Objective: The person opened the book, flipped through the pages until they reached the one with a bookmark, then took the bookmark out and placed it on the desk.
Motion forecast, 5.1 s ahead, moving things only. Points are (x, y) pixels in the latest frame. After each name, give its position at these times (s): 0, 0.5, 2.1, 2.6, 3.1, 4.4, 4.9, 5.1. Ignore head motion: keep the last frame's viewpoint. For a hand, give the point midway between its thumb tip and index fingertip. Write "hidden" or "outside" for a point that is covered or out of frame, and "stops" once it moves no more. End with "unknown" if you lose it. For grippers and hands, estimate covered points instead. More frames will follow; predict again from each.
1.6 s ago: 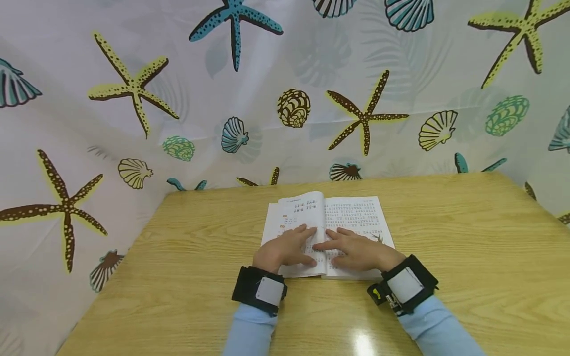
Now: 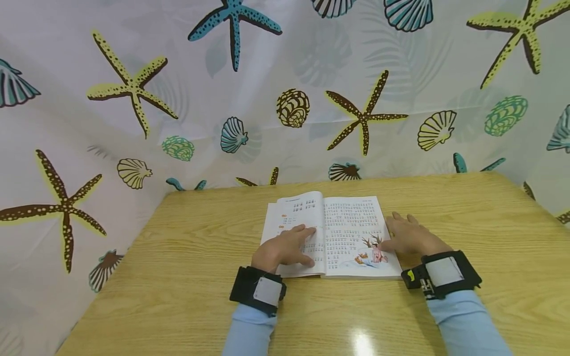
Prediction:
right hand: (379, 231) (378, 232) (372, 216) (330, 237) (322, 250) (373, 235) unknown

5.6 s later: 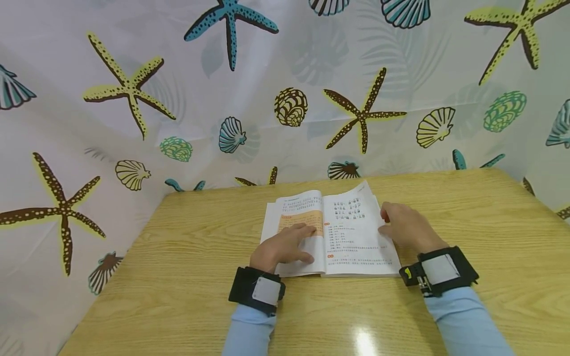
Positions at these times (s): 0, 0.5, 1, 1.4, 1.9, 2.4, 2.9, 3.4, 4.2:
left hand: (315, 242) (315, 242) (315, 241) (316, 239) (305, 216) (306, 219) (317, 241) (317, 242) unknown
right hand: (378, 224) (380, 220) (364, 210) (324, 231) (319, 247) (321, 248) (322, 246) (367, 235) (376, 231)

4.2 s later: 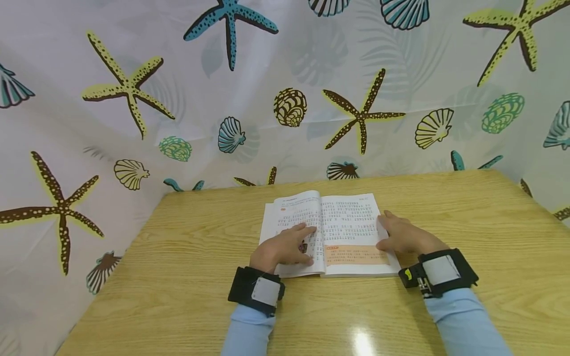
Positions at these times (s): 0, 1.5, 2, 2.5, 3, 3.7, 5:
right hand: (374, 231) (329, 238) (320, 248) (320, 249) (338, 242) (371, 239) (377, 230)

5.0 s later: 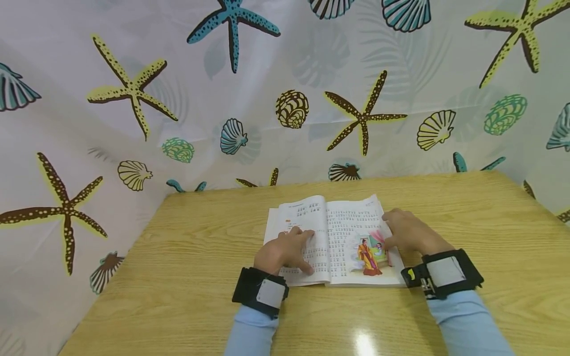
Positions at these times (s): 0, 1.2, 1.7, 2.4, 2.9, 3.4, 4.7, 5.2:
left hand: (314, 249) (311, 250) (305, 222) (318, 247) unknown
right hand: (378, 231) (329, 238) (320, 255) (322, 256) (375, 240) (378, 240) (382, 226) (327, 243)

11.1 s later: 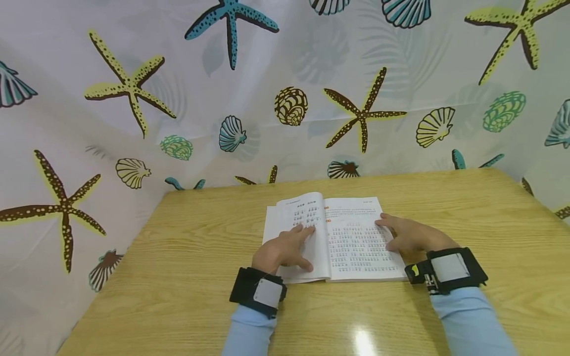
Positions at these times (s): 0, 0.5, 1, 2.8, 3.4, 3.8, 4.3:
right hand: (378, 233) (385, 235) (381, 229) (319, 247) (319, 251) (320, 251) (353, 242)

